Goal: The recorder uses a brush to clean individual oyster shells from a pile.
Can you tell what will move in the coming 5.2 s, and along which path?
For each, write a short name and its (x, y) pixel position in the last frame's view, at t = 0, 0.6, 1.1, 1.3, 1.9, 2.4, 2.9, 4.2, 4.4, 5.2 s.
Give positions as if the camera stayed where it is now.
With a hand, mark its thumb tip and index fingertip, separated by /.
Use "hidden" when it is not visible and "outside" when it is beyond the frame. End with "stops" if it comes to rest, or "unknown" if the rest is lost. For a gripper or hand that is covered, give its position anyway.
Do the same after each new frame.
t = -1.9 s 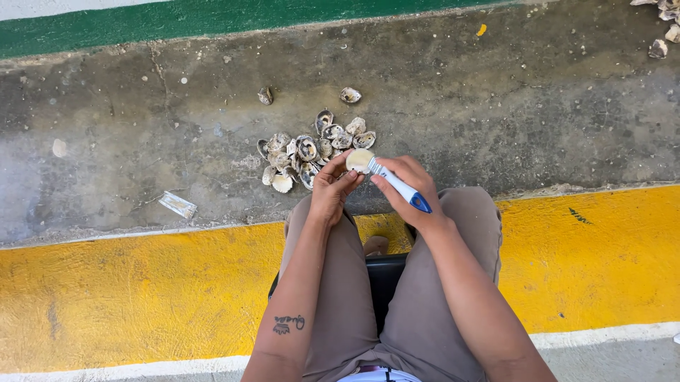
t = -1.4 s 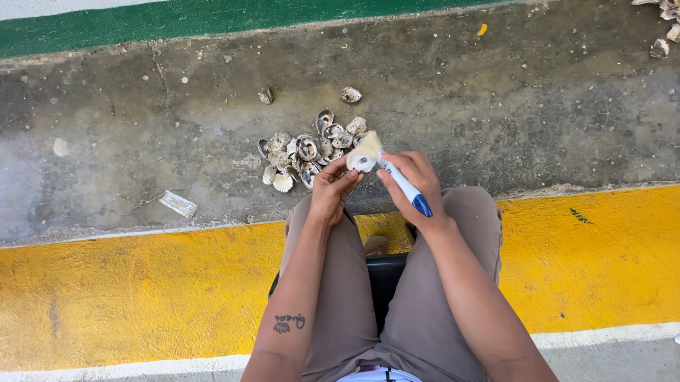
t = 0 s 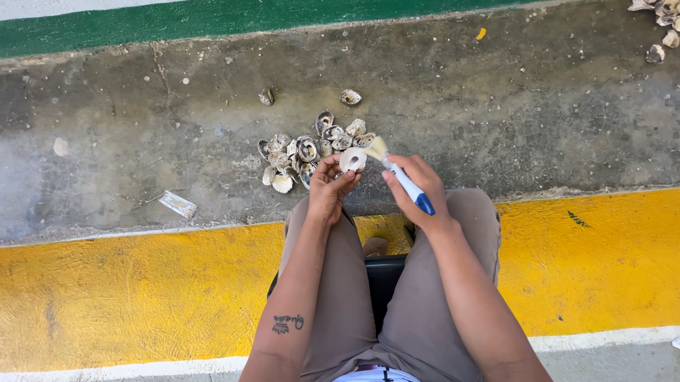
left hand: (351, 172)/(343, 156) (352, 171)/(341, 149) (362, 179)/(348, 146) (365, 185)/(357, 152) (368, 184)/(357, 156) (365, 184)/(348, 159) (363, 184)/(347, 157) (364, 185)/(349, 157) (363, 184)/(349, 157) (364, 187)/(357, 149)
right hand: (385, 173)/(389, 158) (381, 173)/(385, 158) (381, 176)/(383, 167) (382, 170)/(385, 176) (387, 163)/(393, 157) (387, 163)/(392, 154) (387, 165)/(392, 160) (388, 162)/(395, 155) (383, 177)/(386, 169) (378, 178)/(379, 165)

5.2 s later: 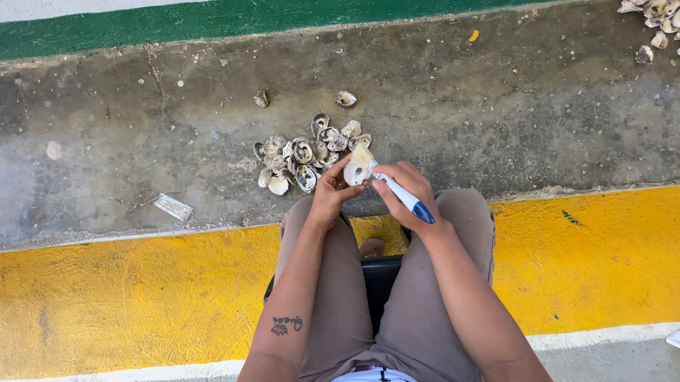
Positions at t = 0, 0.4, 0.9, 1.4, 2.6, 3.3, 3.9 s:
white and blue paintbrush: (393, 185) (394, 181) (398, 178) (398, 177) (394, 181) (393, 181) (404, 168)
small round oyster shell, white inside and tan outside: (357, 172) (358, 169) (356, 168) (346, 163) (349, 163) (355, 163) (358, 168)
left hand: (363, 191)/(356, 153) (362, 187)/(352, 158) (362, 187)/(354, 156) (357, 180)/(340, 154) (336, 161)/(363, 169) (340, 167)/(363, 173) (345, 170)/(366, 177)
right hand: (376, 182)/(377, 168) (377, 179)/(377, 165) (382, 172)/(383, 160) (381, 172)/(382, 161) (378, 178)/(377, 166) (378, 180)/(376, 174) (387, 165)/(391, 157)

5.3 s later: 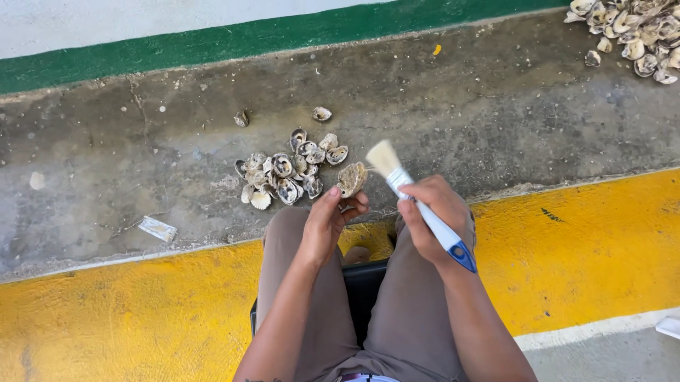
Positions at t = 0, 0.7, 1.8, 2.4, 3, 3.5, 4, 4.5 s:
white and blue paintbrush: (422, 207) (414, 179) (566, 70) (534, 91) (404, 185) (417, 181) (370, 188) (429, 207)
small round oyster shell, white inside and tan outside: (352, 179) (324, 183) (308, 140) stops
large gray mottled oyster shell: hidden hidden (567, 39) (523, 60) (379, 164) (391, 178) (354, 206) (348, 188)
elongated cream oyster shell: (582, 6) (582, 6) (548, 25) (504, 48) (400, 129) stops
small gray-white oyster shell: hidden hidden hidden hidden (382, 181) (396, 197) stops
left hand: (333, 189)/(358, 192) (301, 195)/(319, 196) (191, 10)/outside (273, 164)/(251, 127) (341, 254)/(334, 224) (345, 236)/(342, 222) (336, 202)/(347, 191) (339, 198)/(335, 181)
right hand: (400, 198)/(404, 188) (398, 182)/(389, 173) (550, 69)/(565, 23) (518, 94)/(504, 76) (392, 189)/(374, 185) (388, 179)/(401, 162) (360, 200)/(365, 190) (425, 196)/(411, 184)

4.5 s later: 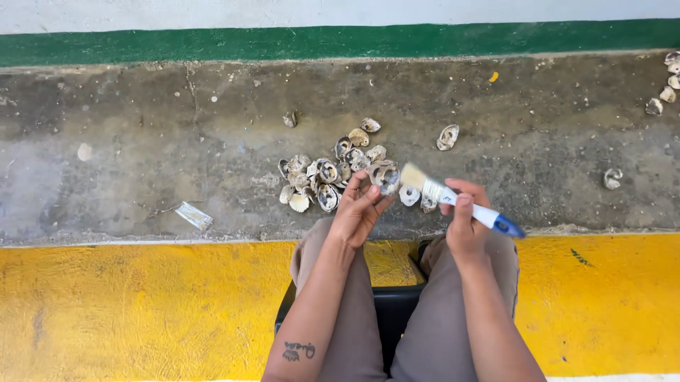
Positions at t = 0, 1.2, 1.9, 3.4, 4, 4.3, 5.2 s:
white and blue paintbrush: (462, 202) (410, 181) (403, 195) (406, 199) (406, 202) (409, 198) (409, 194)
large gray mottled oyster shell: (385, 177) (372, 161) (365, 178) (358, 186) (358, 187) (355, 185) (367, 180)
left hand: (375, 185)/(372, 170) (365, 170)/(356, 158) (350, 163)/(366, 166) (344, 165)/(364, 174) (340, 169)/(362, 174) (337, 168)/(356, 172) (348, 167)/(367, 172)
right hand: (460, 190)/(447, 179) (401, 183)/(399, 167) (394, 197)/(391, 186) (395, 198)/(393, 182) (396, 199)/(394, 184) (399, 196)/(397, 181) (399, 190)/(400, 180)

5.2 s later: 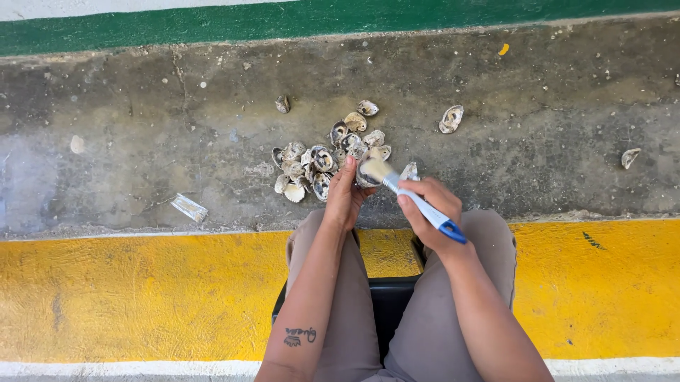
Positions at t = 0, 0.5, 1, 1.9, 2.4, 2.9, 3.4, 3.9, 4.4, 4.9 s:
white and blue paintbrush: (413, 198) (416, 202) (416, 198) (428, 189) (423, 202) (415, 209) (422, 195) (420, 190) (428, 192) (419, 192)
left hand: (348, 158)/(369, 161) (360, 164)/(370, 163) (356, 162)/(372, 163) (357, 165)/(364, 151) (360, 171)/(360, 163) (363, 175)/(363, 165) (360, 171)/(359, 163) (345, 156)/(372, 159) (350, 155)/(375, 162) (358, 158)/(380, 169)
right hand: (401, 194)/(404, 182) (402, 194)/(405, 185) (405, 193)/(406, 184) (415, 185)/(416, 174) (410, 201)/(408, 191) (404, 203)/(402, 194) (407, 193)/(407, 185) (407, 190)/(406, 182) (416, 188)/(415, 181) (407, 190)/(408, 181)

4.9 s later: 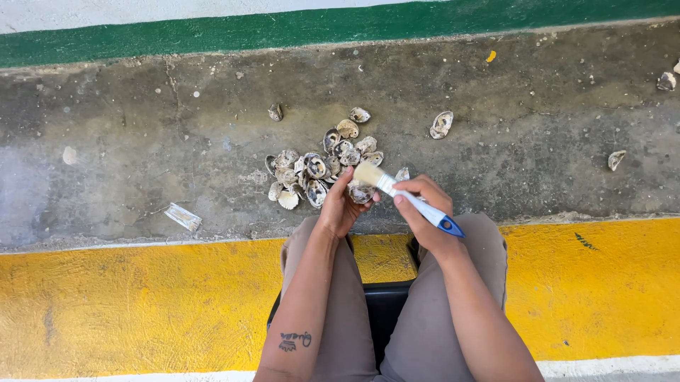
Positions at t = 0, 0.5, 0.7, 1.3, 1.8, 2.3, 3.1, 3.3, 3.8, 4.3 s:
white and blue paintbrush: (409, 198) (395, 210) (406, 197) (410, 195) (399, 207) (383, 206) (375, 210) (373, 205) (384, 204) (401, 197)
large gray mottled oyster shell: (361, 187) (350, 165) (350, 168) (350, 171) (346, 164) (341, 161) (340, 163) (339, 162) (338, 161) (343, 159)
left hand: (349, 167)/(371, 177) (330, 161)/(352, 168) (329, 160)/(352, 162) (331, 160)/(347, 165) (337, 165)/(343, 167) (333, 165)/(338, 166) (329, 163)/(334, 163) (328, 161)/(331, 163) (329, 161)/(333, 162) (331, 162)/(339, 159)
right hand: (397, 197)/(398, 188) (383, 207)/(381, 200) (395, 196)/(393, 188) (395, 195)/(395, 184) (384, 206)/(381, 194) (376, 204)/(375, 191) (365, 210)/(363, 196) (367, 211)/(363, 199) (375, 201)/(374, 191) (386, 196)/(385, 186)

